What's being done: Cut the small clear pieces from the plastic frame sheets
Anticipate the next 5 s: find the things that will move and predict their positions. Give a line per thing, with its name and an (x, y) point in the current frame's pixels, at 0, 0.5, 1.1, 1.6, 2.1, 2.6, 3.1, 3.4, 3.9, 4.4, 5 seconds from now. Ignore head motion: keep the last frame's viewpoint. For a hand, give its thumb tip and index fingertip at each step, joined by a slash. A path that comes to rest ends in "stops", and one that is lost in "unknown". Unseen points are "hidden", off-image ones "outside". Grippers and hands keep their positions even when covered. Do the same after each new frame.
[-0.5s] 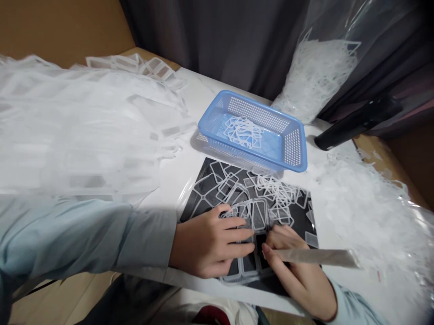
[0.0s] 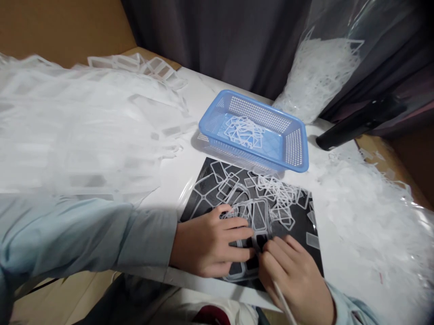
white craft knife: (283, 302) (283, 303) (353, 264) (373, 261) (309, 281) (343, 272) (379, 263) (379, 257) (381, 236) (380, 224) (365, 213)
clear plastic frame sheet: (251, 246) (254, 241) (261, 237) (259, 246) (251, 240) (255, 239) (257, 241) (257, 240) (370, 267) hidden hidden
left hand: (236, 257)/(250, 255) (234, 254)/(254, 253) (233, 254)/(254, 254) (235, 259)/(250, 256) (229, 288)/(230, 280) (226, 289)/(235, 279) (228, 287)/(247, 280) (229, 288)/(244, 281) (371, 268)/(394, 284) unknown
right hand: (265, 257)/(265, 275) (267, 257)/(266, 272) (313, 220)/(314, 228) (314, 216)/(315, 223) (263, 276)/(269, 289) (264, 297)/(259, 302) (329, 218)/(335, 227) (316, 209)/(318, 217) (328, 200)/(327, 212) (345, 198)/(333, 207) (343, 196)/(326, 202)

